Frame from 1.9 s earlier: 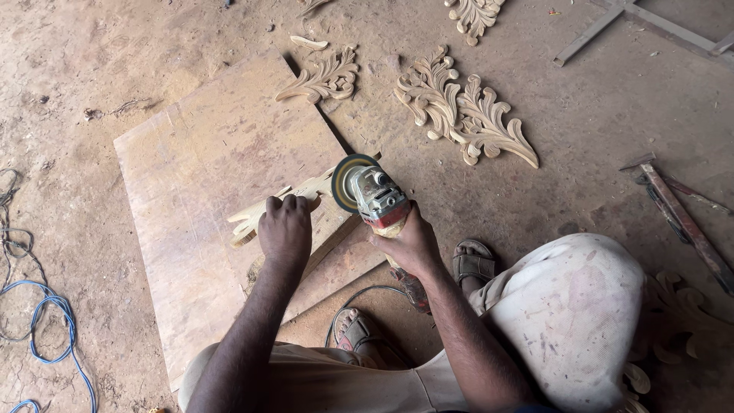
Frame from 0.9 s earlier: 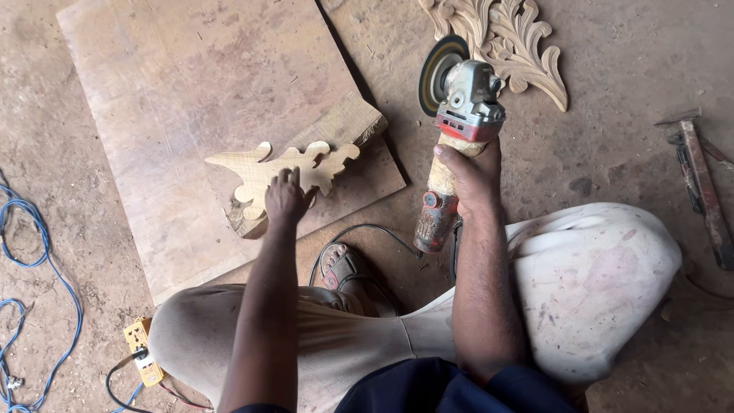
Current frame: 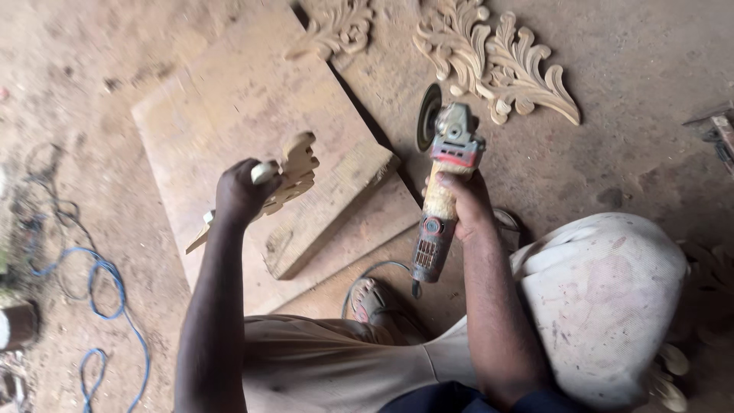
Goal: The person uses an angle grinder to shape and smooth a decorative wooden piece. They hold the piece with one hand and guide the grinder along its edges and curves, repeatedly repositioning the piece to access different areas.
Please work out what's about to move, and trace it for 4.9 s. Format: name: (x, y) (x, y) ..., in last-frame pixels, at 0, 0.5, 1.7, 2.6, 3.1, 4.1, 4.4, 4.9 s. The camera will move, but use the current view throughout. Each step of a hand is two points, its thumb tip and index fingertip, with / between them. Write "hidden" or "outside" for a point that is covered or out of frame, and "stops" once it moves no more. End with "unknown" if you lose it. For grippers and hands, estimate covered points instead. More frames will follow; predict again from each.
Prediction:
red and silver angle grinder: (446, 181) (388, 193) (382, 194) (385, 198) (375, 199) (382, 201) (378, 202) (388, 196)
carved wooden leaf ornament with cutouts: (273, 187) (266, 187) (264, 184) (275, 179) (266, 185) stops
left hand: (279, 181)/(267, 169) (289, 184)/(271, 181) (281, 184)/(257, 182) (277, 190)/(247, 183) (280, 191)/(248, 186) (272, 187)/(247, 184) (280, 185)/(255, 186) (277, 186)/(253, 187)
right hand: (439, 176)/(441, 162) (374, 209)/(393, 170) (366, 214)/(389, 170) (369, 217)/(395, 170) (361, 224)/(382, 177) (367, 225)/(391, 179) (364, 225)/(392, 183) (373, 219)/(401, 180)

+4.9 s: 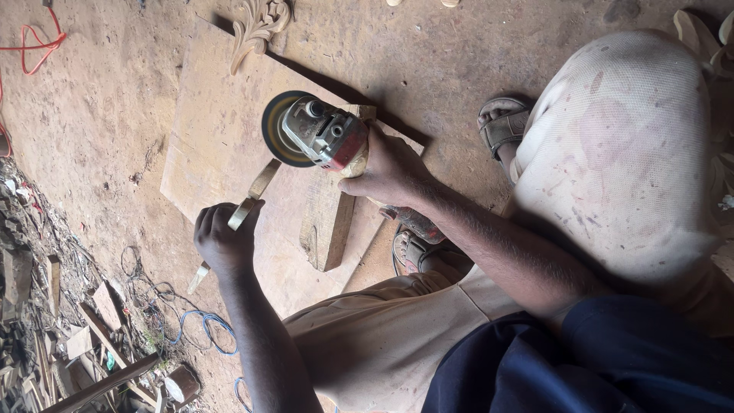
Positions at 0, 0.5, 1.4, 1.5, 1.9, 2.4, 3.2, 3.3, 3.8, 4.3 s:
red and silver angle grinder: (350, 158) (349, 161) (355, 168) (362, 166) (355, 174) (375, 154) (379, 153) (376, 158) (380, 153) (371, 165)
carved wooden leaf ornament with cutouts: (245, 210) (246, 206) (240, 210) (239, 199) (232, 215) (242, 239) (233, 252) (233, 252) (260, 262) (267, 256)
left hand: (259, 202)/(237, 214) (255, 203)/(234, 217) (254, 196)/(240, 208) (252, 198)/(239, 211) (245, 197)/(237, 206) (264, 201)/(250, 204) (270, 200)/(263, 196) (270, 199)/(264, 193) (297, 192)/(291, 194) (307, 189)/(299, 191)
right hand: (346, 188)/(356, 135) (345, 191)/(347, 137) (351, 191)/(333, 149) (352, 185)/(340, 155) (352, 196)/(328, 154) (361, 170)/(350, 131) (370, 173)/(358, 136) (368, 178)/(355, 137) (374, 177)/(380, 128) (377, 189)/(384, 144)

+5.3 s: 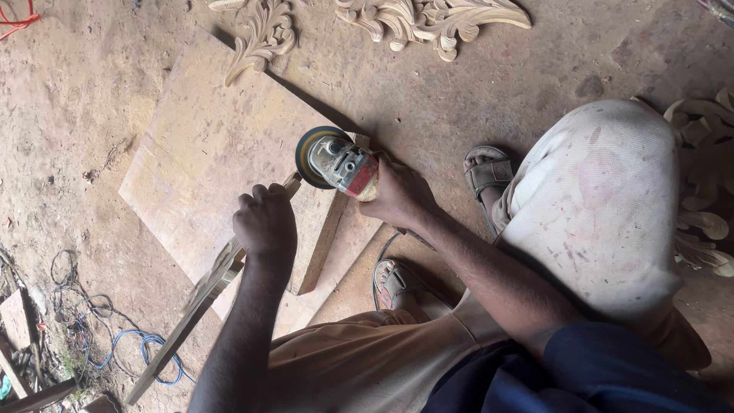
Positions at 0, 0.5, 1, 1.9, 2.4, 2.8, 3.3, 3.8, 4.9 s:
red and silver angle grinder: (361, 182) (371, 177) (382, 174) (384, 175) (403, 139) (401, 131) (391, 170) (388, 191) (381, 188)
carved wooden leaf ornament with cutouts: (229, 264) (230, 248) (237, 215) (248, 192) (205, 199) (204, 220) (232, 205) (237, 210) (243, 204)
left hand: (276, 204)/(272, 204) (270, 197)/(268, 208) (257, 202)/(250, 205) (257, 195)/(239, 195) (147, 213)/(156, 205) (152, 227)/(158, 226) (226, 181)/(200, 193) (268, 172)/(237, 176) (271, 159)/(246, 159)
right hand: (365, 207)/(373, 165) (365, 199)/(377, 157) (370, 186)/(361, 160) (376, 185)/(365, 157) (407, 114)/(381, 117) (410, 113)/(383, 121) (383, 160)/(375, 151) (372, 194)/(368, 173) (362, 196)/(362, 162)

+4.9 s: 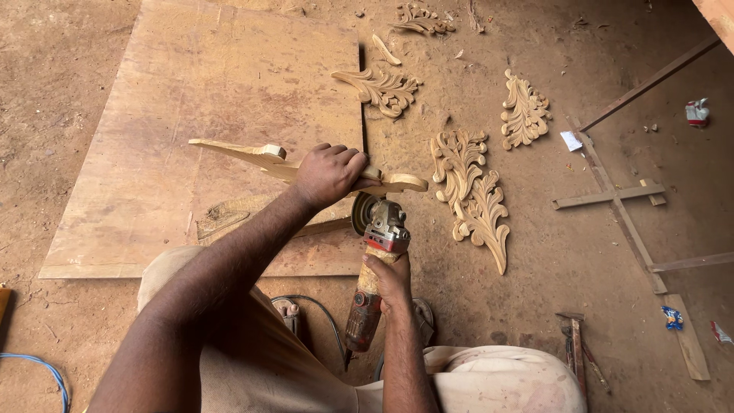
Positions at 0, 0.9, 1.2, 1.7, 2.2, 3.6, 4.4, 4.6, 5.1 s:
red and silver angle grinder: (376, 266) (383, 270) (382, 267) (380, 269) (380, 271) (418, 267) (421, 259) (423, 257) (403, 251)
carved wooden leaf ornament with cutouts: (315, 173) (321, 167) (328, 162) (325, 163) (323, 167) (261, 219) (241, 206) (276, 177) (348, 175)
left hand: (374, 183)/(358, 162) (369, 186)/(352, 157) (352, 158)/(330, 132) (344, 162)/(323, 130) (350, 175)/(330, 141) (296, 182)/(275, 168) (259, 202)/(259, 198) (270, 177)/(262, 173) (333, 181)/(334, 175)
right hand: (365, 258)/(379, 239) (374, 259)/(384, 241) (376, 259)/(382, 242) (376, 261)/(379, 242) (373, 264)/(380, 243) (413, 262)/(418, 251) (419, 252)/(421, 243) (420, 250)/(423, 238) (392, 248)/(402, 228)

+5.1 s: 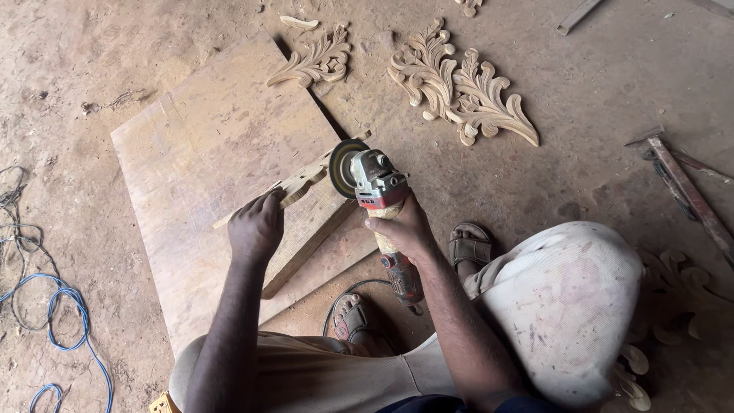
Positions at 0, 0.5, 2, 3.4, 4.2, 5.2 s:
red and silver angle grinder: (384, 218) (381, 211) (383, 227) (383, 231) (389, 224) (403, 222)
carved wooden leaf ornament with cutouts: (292, 186) (288, 194) (283, 161) (281, 172) (276, 167) (309, 233)
left hand: (281, 201)/(280, 194) (296, 199)/(296, 193) (276, 191)/(277, 180) (279, 190)/(283, 182) (266, 195)/(266, 186) (317, 265)/(302, 224)
right hand: (368, 224)/(372, 197) (369, 227)/(392, 194) (371, 232)/(370, 200) (368, 236)/(369, 207) (372, 230)/(377, 198) (389, 223)/(394, 201)

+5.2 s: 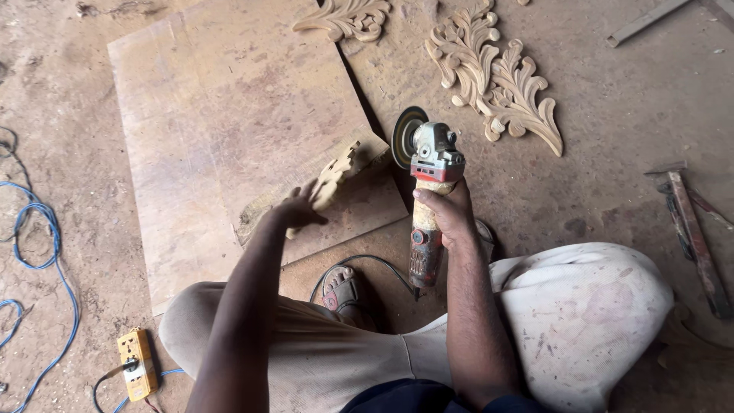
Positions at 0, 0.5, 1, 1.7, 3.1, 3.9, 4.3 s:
red and silver angle grinder: (431, 195) (467, 195) (444, 203) (412, 194) (422, 190) stops
carved wooden leaf ornament with cutouts: (321, 189) (319, 188) (319, 186) (322, 114) (307, 113) (325, 117) (289, 114)
left hand: (325, 223)/(314, 179) (357, 174)/(331, 148) (344, 142)/(309, 129) (356, 111)/(304, 94) (324, 102)/(240, 92) (352, 114)/(290, 97) (299, 108)/(207, 101)
right hand: (418, 193)/(426, 171) (468, 185)/(469, 175) (440, 194)/(441, 185) (399, 188)/(405, 170) (408, 189)/(414, 161) (402, 190)/(426, 162) (406, 190)/(411, 164)

